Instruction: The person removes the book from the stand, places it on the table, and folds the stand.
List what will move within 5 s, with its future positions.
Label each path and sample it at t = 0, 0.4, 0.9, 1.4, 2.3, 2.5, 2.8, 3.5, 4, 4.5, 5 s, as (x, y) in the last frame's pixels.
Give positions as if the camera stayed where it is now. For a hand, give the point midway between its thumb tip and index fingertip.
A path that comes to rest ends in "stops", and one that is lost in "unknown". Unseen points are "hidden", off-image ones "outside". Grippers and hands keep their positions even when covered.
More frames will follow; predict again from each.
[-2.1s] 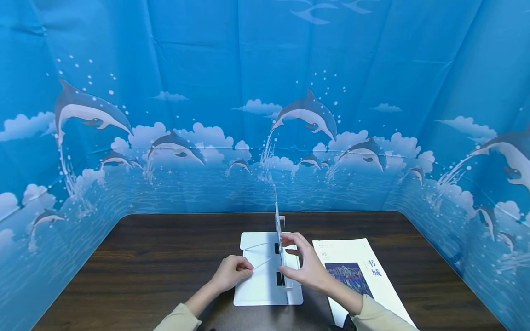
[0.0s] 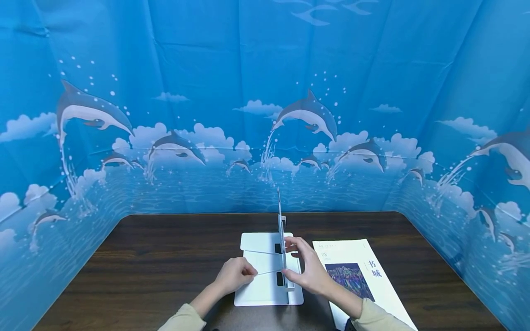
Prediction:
white folding book stand with space cartoon print: (276, 262) (276, 262) (275, 262) (275, 261) (268, 256) (268, 255) (266, 254) (261, 255) (256, 259) (254, 263) (254, 266)
left hand: (249, 277) (249, 276) (251, 247) (259, 239) (255, 247) (253, 246) (249, 248) (231, 256) (217, 267) (208, 280) (205, 291)
right hand: (275, 253) (276, 257) (274, 258) (271, 258) (261, 260) (261, 262) (261, 266) (261, 276) (261, 282) (260, 285) (259, 288)

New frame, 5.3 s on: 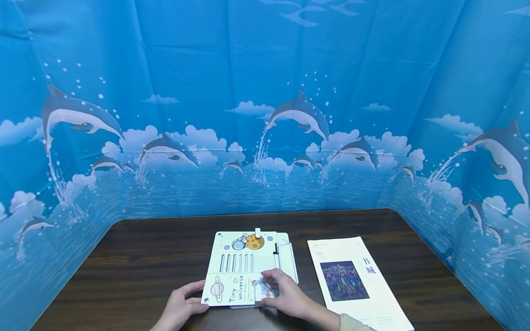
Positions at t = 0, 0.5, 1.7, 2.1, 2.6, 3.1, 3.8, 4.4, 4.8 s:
right hand: (254, 289) (261, 279) (282, 277) (282, 277) (282, 277) (282, 277) (279, 280) (278, 281) (270, 277)

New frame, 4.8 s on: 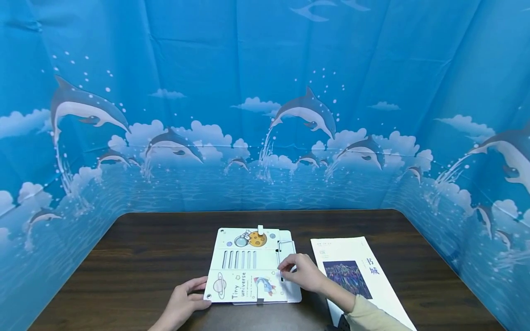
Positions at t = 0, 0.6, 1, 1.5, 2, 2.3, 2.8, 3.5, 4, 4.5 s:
right hand: (272, 275) (254, 292) (253, 295) (253, 294) (257, 271) (260, 243) (257, 230) stops

